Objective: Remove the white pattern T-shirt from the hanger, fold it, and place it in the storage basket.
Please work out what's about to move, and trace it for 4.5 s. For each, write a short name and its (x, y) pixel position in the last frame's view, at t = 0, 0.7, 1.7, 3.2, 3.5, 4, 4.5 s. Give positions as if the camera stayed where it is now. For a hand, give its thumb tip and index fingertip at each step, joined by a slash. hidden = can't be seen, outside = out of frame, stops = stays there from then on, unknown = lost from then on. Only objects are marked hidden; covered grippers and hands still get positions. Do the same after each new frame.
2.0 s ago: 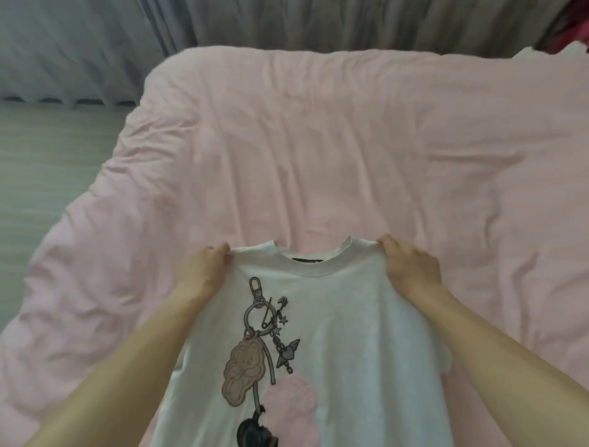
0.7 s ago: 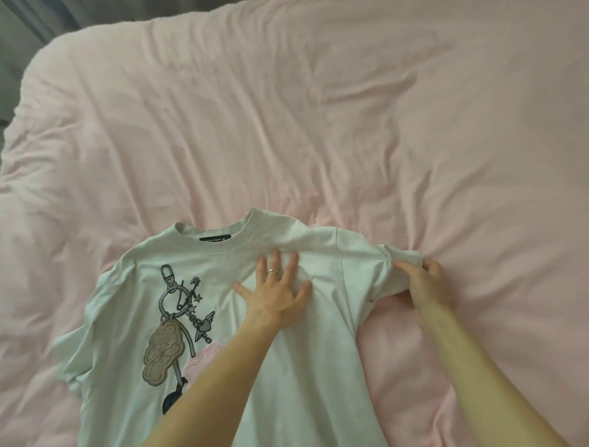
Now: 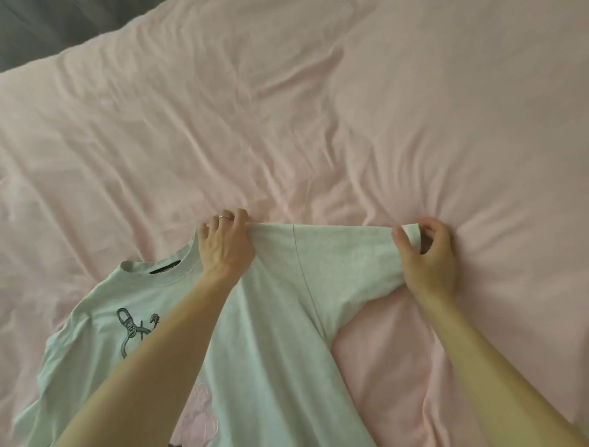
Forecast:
white patterned T-shirt: (248, 396) (243, 412) (247, 406) outside outside (173, 441) (178, 442)
left hand: (240, 233)/(243, 218) (333, 265)/(322, 239) (370, 266)/(353, 233) outside outside outside outside
right hand: (400, 229)/(420, 221) (406, 270)/(414, 294) (420, 251)/(431, 240) (94, 361)/(104, 325) (95, 358)/(105, 323) (107, 351)/(116, 318) (117, 352)/(121, 316)

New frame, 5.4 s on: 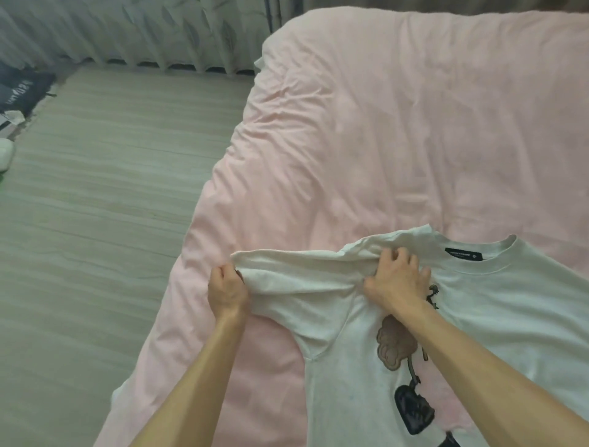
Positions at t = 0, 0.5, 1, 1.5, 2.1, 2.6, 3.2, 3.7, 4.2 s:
white patterned T-shirt: (492, 401) (455, 393) (419, 378) (460, 395) (482, 405) (476, 427) (478, 411) (477, 427) outside
left hand: (226, 262)/(237, 270) (260, 308)/(260, 316) (251, 307)/(239, 302) (263, 298)/(240, 261) (271, 252)/(276, 234) (416, 311)/(413, 280) (426, 225)/(413, 220) (465, 355)/(453, 316) outside
right hand: (370, 274)/(385, 259) (289, 240)/(293, 243) (252, 253)/(264, 246) (332, 236)/(334, 224) (405, 247)/(418, 230) (554, 347)/(555, 319) (549, 247)/(550, 251) (505, 369)/(519, 335) outside

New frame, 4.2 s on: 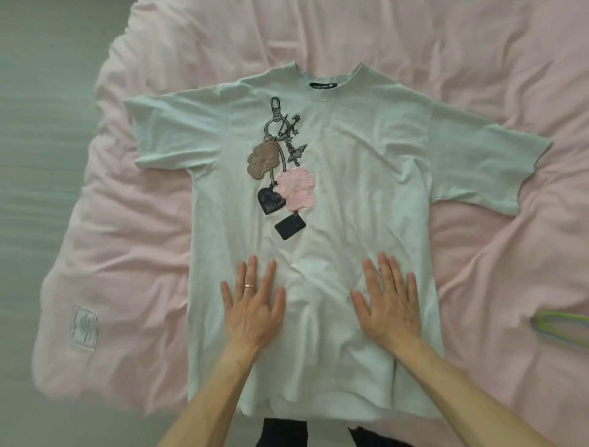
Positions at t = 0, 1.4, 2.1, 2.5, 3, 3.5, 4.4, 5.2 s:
white patterned T-shirt: (318, 221) (319, 253) (316, 252) (314, 255) (312, 260) (312, 259) stops
left hand: (280, 289)/(269, 259) (177, 413)/(167, 388) (185, 417)/(190, 410) (213, 408)/(226, 400) (163, 400)/(168, 392) (154, 393)/(166, 396) (283, 408)/(276, 363) (323, 390)/(307, 339)
right hand: (358, 292)/(371, 263) (453, 445)/(463, 421) (406, 439)/(402, 435) (380, 420)/(370, 423) (409, 424)/(416, 421) (407, 410)/(414, 411) (460, 430)/(463, 432) (375, 412)/(398, 356)

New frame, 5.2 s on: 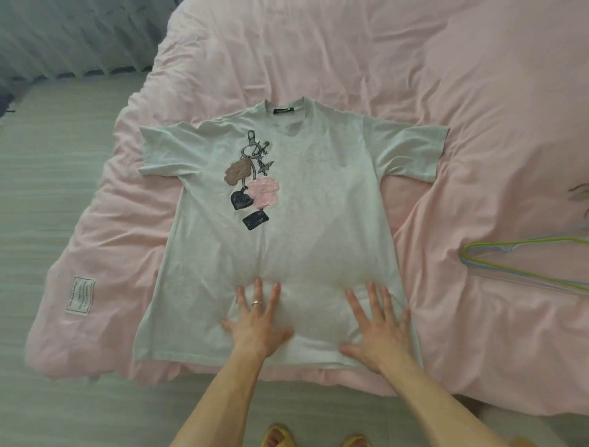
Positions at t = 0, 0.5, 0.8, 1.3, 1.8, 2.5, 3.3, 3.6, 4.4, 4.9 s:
white patterned T-shirt: (283, 223) (284, 216) (284, 216) (287, 208) (288, 209) (284, 212) (284, 215) (286, 212) (285, 212) (292, 193)
left hand: (291, 328)/(275, 283) (321, 205)/(320, 192) (338, 168)/(338, 152) (373, 146)/(364, 127) (379, 151)/(369, 135) (378, 154)/(366, 140) (375, 155)/(363, 141) (377, 153)/(364, 140) (408, 158)/(389, 142) (360, 129)/(360, 137)
right hand: (338, 342)/(352, 287) (366, 213)/(369, 203) (407, 144)/(422, 144) (425, 136)/(424, 142) (432, 127)/(434, 137) (427, 147)/(446, 150) (440, 167)/(434, 169) (436, 143)/(437, 152) (421, 137)/(433, 148) (386, 103)/(391, 98)

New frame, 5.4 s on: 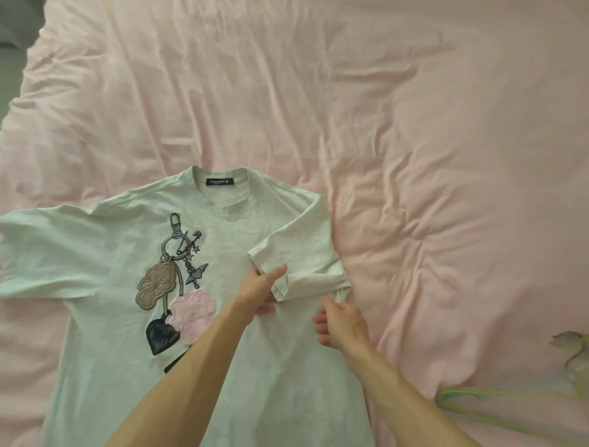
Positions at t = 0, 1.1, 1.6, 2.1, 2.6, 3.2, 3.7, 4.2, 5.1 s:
white patterned T-shirt: (225, 346) (224, 347) (224, 341) (236, 341) (237, 342) (221, 344) (173, 317) (148, 298) (140, 307)
left hand: (287, 264)/(278, 268) (273, 280)/(271, 274) (261, 256)/(232, 236) (303, 199)/(297, 201) (305, 262)/(293, 229) (199, 275)/(190, 251) (21, 281)/(17, 297) (21, 292)/(33, 296) (10, 303)/(14, 309)
right hand: (323, 302)/(317, 314) (314, 303)/(308, 301) (329, 284)/(322, 289) (324, 288)/(322, 291) (316, 271)/(319, 266) (249, 273)/(259, 237) (52, 239)/(59, 212) (14, 216)/(11, 218) outside

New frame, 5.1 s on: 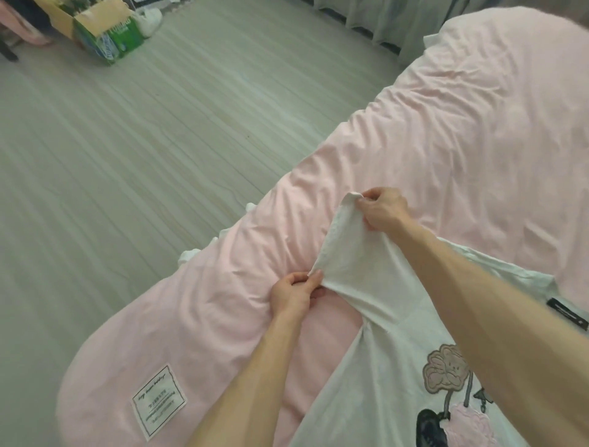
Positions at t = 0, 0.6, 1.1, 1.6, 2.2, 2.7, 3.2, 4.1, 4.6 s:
white patterned T-shirt: (479, 424) outside outside outside outside outside outside outside outside
left hand: (321, 273)/(314, 277) (337, 265)/(332, 273) (455, 415)/(442, 395) (391, 325)/(377, 325) (400, 359)/(403, 328) (439, 366)/(434, 325) (456, 368)/(453, 330) outside outside
right hand: (359, 195)/(357, 199) (435, 225)/(424, 231) (511, 361)/(504, 347) (452, 253)/(452, 261) (438, 357)/(459, 329) (560, 426)/(587, 403) outside outside outside

